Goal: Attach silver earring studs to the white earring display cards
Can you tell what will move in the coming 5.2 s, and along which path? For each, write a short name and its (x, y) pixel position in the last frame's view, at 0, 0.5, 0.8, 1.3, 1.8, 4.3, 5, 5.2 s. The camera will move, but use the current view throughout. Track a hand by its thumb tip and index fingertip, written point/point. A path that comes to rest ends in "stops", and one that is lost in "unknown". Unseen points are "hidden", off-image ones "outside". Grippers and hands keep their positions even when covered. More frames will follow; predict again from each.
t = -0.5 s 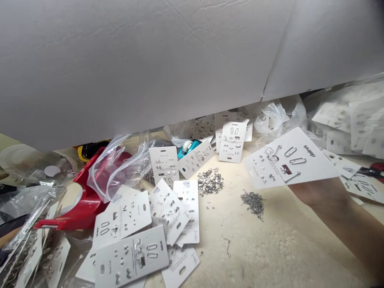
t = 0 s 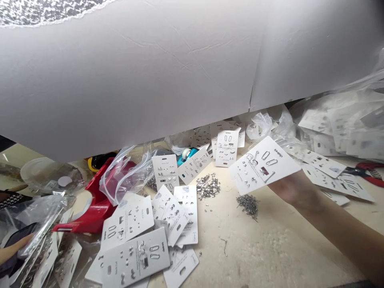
white earring display card: (264, 166) (249, 182) (250, 206) (252, 242) (253, 249) hidden hidden hidden
white earring display card: (227, 148) (227, 148) (227, 148) (227, 148) (227, 148) (227, 149) (225, 198) (220, 189)
right hand: (269, 164)/(260, 157) (251, 175)/(246, 175) (250, 193)/(246, 199) (237, 218)/(239, 230) (236, 220)/(239, 232) (234, 167)/(233, 159) (241, 176)/(237, 173) (241, 172)/(238, 159)

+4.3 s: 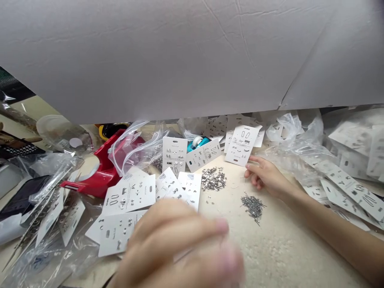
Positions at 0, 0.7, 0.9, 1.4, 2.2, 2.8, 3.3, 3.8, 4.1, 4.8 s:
white earring display card: (242, 145) (238, 194) (233, 184) (241, 181) (205, 162) (209, 166) (211, 167) stops
right hand: (246, 165)/(245, 157) (255, 175)/(252, 171) (258, 172)/(257, 157) (243, 189)/(235, 186) (250, 188)/(245, 191) (250, 192)/(248, 195) (253, 187)/(261, 194) (250, 188)/(247, 189) (251, 186)/(251, 191) (258, 175)/(257, 179)

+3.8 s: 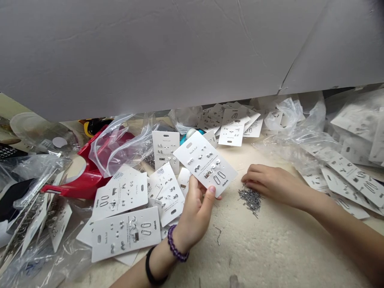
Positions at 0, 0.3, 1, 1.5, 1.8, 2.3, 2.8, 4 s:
white earring display card: (205, 163) (206, 164) (206, 164) (208, 164) (211, 165) (225, 171) (232, 172) (216, 167)
silver dangling earring stud: hidden hidden (248, 177) (248, 177) (247, 181) (241, 195) hidden (217, 185)
left hand: (214, 185)/(210, 169) (215, 186)/(210, 171) (214, 186)/(210, 171) (215, 187)/(213, 175) (218, 189)/(215, 172) (226, 198)/(219, 171) (227, 202)/(223, 175) (212, 182)/(211, 172)
right hand: (248, 181)/(244, 183) (248, 180)/(249, 184) (256, 168)/(255, 171) (254, 168)/(251, 169) (251, 170)/(250, 172) (245, 191)/(240, 192) (237, 197)/(233, 199) (249, 175)/(246, 159)

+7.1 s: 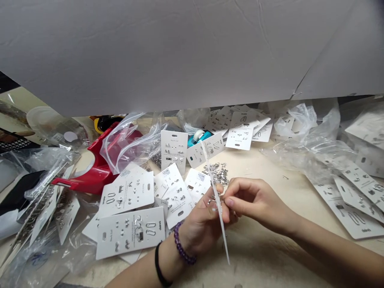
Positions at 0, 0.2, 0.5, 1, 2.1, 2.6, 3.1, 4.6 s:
white earring display card: (217, 200) (220, 201) (232, 204) (232, 206) (218, 181) (229, 170) (221, 164) (228, 169)
silver dangling earring stud: hidden hidden hidden hidden hidden hidden (262, 189) (246, 191)
left hand: (221, 202)/(222, 191) (222, 205)/(224, 193) (229, 210)/(233, 193) (234, 214)/(237, 190) (219, 195)/(220, 173) (222, 187)/(218, 174) (223, 187)/(214, 171) (228, 193)/(225, 179)
right hand: (225, 201)/(229, 206) (226, 203)/(230, 206) (224, 207)/(234, 210) (225, 209)/(235, 217) (256, 187)/(253, 189) (255, 187)/(253, 191) (263, 181)/(261, 182) (247, 181)/(253, 184)

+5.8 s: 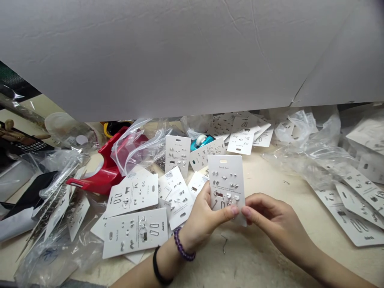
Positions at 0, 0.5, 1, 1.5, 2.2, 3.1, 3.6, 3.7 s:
white earring display card: (227, 189) (208, 181) (203, 177) (207, 181) (211, 184) stops
left hand: (240, 209)/(228, 181) (214, 192)/(211, 184) (204, 187)/(206, 180) (209, 188)/(211, 186) (214, 190)/(218, 190) (215, 192)/(221, 192) stops
right hand: (242, 209)/(241, 215) (235, 175)/(232, 178) (229, 170)/(229, 175) (217, 189)/(215, 192) (219, 194)/(217, 195) (219, 198)/(220, 200) stops

